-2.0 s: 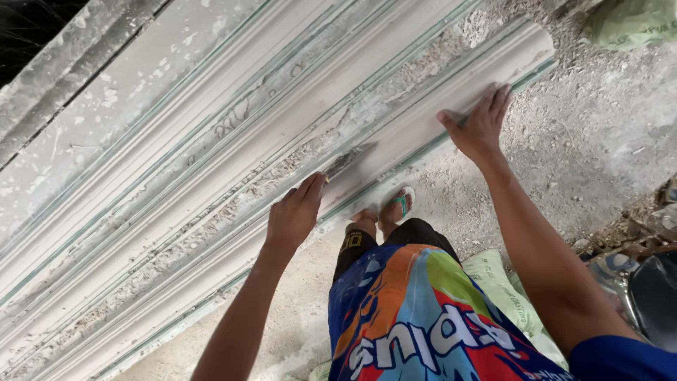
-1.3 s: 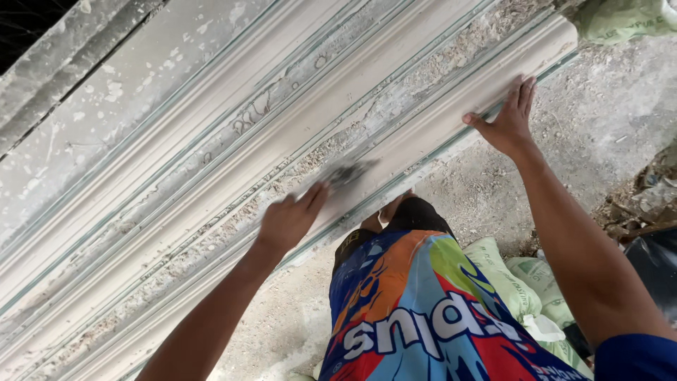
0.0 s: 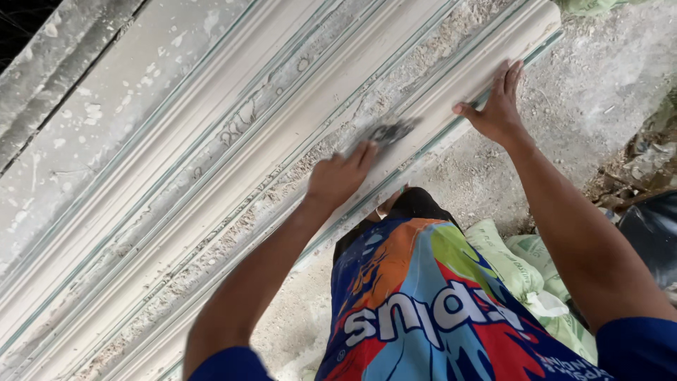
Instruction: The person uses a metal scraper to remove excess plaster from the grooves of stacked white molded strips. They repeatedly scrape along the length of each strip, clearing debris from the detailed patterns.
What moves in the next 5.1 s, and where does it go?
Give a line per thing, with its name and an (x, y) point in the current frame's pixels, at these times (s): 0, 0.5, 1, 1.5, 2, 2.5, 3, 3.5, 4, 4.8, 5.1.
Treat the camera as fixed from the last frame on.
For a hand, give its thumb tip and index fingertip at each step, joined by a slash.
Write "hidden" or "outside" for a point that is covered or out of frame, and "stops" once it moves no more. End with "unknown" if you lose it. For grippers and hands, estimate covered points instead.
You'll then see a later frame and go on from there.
metal scraper with patterned purple handle: (377, 141) (360, 148) (371, 134) (373, 125) (381, 125) (383, 119) (433, 74) (393, 129) (441, 84) outside (479, 35)
left hand: (352, 163)/(371, 143) (358, 156)/(355, 141) (367, 140)/(363, 129) (370, 141)/(363, 130) (372, 139)/(374, 125) (377, 134)/(379, 117) (428, 87)/(431, 65) (350, 163)/(390, 141) (415, 114)/(444, 93) (519, 21)/(533, 7) (484, 46)/(469, 39)
right hand: (452, 109)/(509, 61) (452, 110)/(509, 64) (451, 110)/(509, 62) (444, 115)/(504, 67) (489, 79)/(552, 22) (485, 75)/(550, 22) stops

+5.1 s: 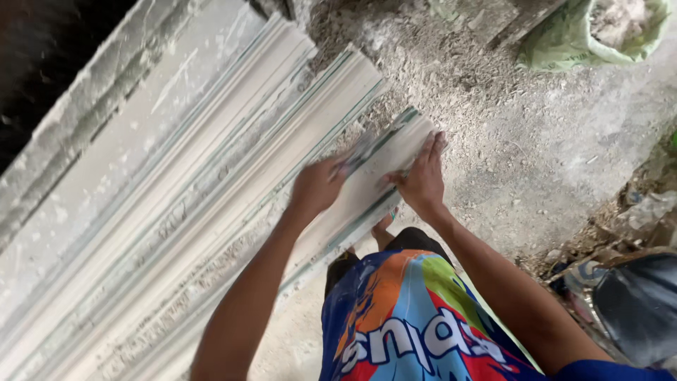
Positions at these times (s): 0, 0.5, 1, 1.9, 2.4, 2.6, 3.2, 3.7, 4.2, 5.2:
metal scraper with patterned purple handle: (351, 159) (321, 229) outside outside outside outside outside outside outside outside
left hand: (350, 171)/(348, 158) (326, 255)/(318, 234) outside outside outside outside outside outside outside outside
right hand: (379, 179)/(434, 136) (405, 172)/(431, 133) (272, 276)/(269, 271) outside outside outside outside outside outside outside

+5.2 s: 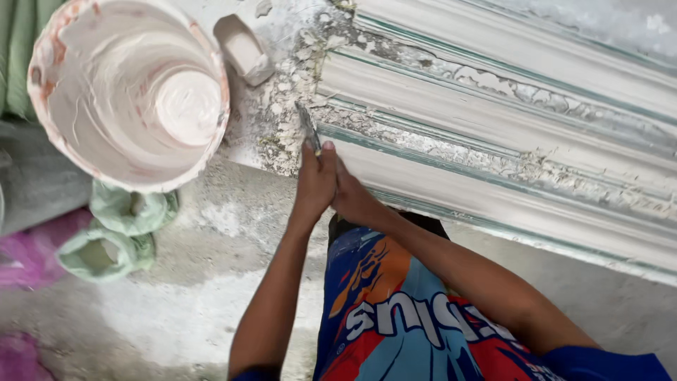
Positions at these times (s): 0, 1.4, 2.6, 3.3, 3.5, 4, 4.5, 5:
metal scraper with patterned purple handle: (312, 133) (418, 167) (645, 230) (660, 244) (657, 238) (580, 224) outside (666, 250)
left hand: (329, 141)/(309, 137) (413, 169)/(422, 160) (642, 235)/(646, 233) (663, 265)/(664, 248) (660, 245)/(658, 237) (566, 229)/(585, 222) outside outside/(657, 245)
right hand: (322, 194)/(323, 141) (553, 222)/(607, 238) (675, 262)/outside (671, 266)/outside (669, 265)/outside (670, 266)/outside outside outside

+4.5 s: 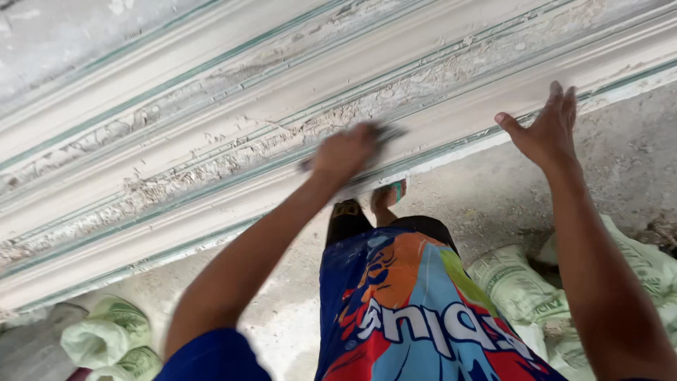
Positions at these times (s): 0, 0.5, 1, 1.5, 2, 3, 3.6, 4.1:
metal scraper with patterned purple handle: (365, 142) (345, 153) (317, 151) (433, 99) (315, 143) (459, 112) (473, 105) (568, 69)
left hand: (379, 136)/(368, 131) (352, 150)/(346, 151) (324, 155)/(327, 148) (423, 108)/(445, 84) (317, 149)/(303, 160) (493, 91)/(438, 102) (460, 114)/(490, 86) (560, 73)/(573, 59)
right hand: (499, 117)/(558, 82) (491, 120)/(567, 83) (493, 121)/(578, 88) (497, 119)/(584, 84) (495, 116)/(578, 84) (673, 55)/outside (674, 53)/outside (672, 60)/outside

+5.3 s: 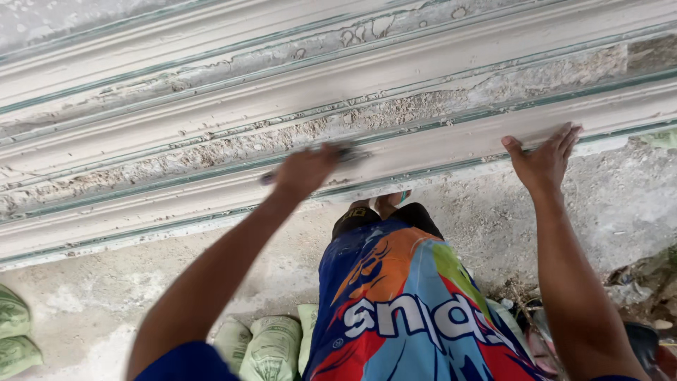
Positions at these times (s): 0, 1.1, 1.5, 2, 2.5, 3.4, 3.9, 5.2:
metal scraper with patterned purple handle: (332, 159) (326, 148) (432, 127) (345, 135) (491, 108) (470, 125) (482, 120) (457, 180)
left hand: (327, 166)/(333, 147) (326, 149)/(323, 152) (439, 129)/(456, 119) (346, 144)/(335, 146) (501, 119)/(490, 116) (462, 132)/(469, 122) (485, 124)/(485, 120) (461, 185)/(450, 178)
right hand: (503, 139)/(574, 126) (509, 140)/(578, 125) (510, 139)/(578, 124) (506, 141)/(570, 125) (552, 149)/(587, 120) (569, 133)/(628, 88) (573, 130)/(632, 86) (490, 141)/(498, 122)

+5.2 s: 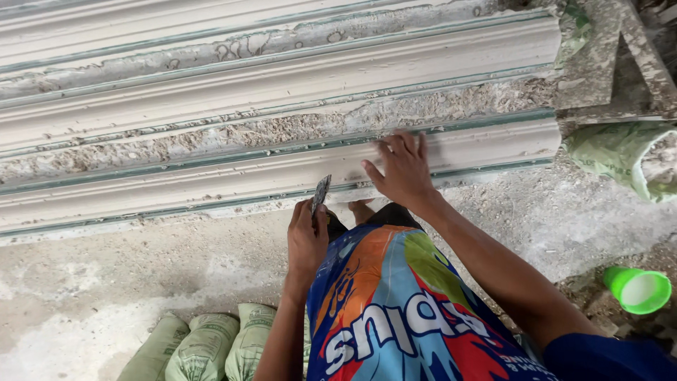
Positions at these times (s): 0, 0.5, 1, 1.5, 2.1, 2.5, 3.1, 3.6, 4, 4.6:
metal scraper with patterned purple handle: (318, 201) (323, 192) (322, 201) (272, 221) (109, 309) (85, 309) outside outside outside outside
left hand: (319, 207)/(315, 199) (324, 198)/(322, 190) (322, 209)/(320, 199) (269, 230)/(269, 218) (121, 320)/(108, 308) (89, 315)/(98, 309) outside outside outside outside
right hand: (363, 163)/(374, 145) (410, 163)/(413, 144) (378, 153)/(395, 137) (361, 150)/(366, 141) (155, 209)/(172, 208) (31, 222)/(51, 219) outside outside outside outside

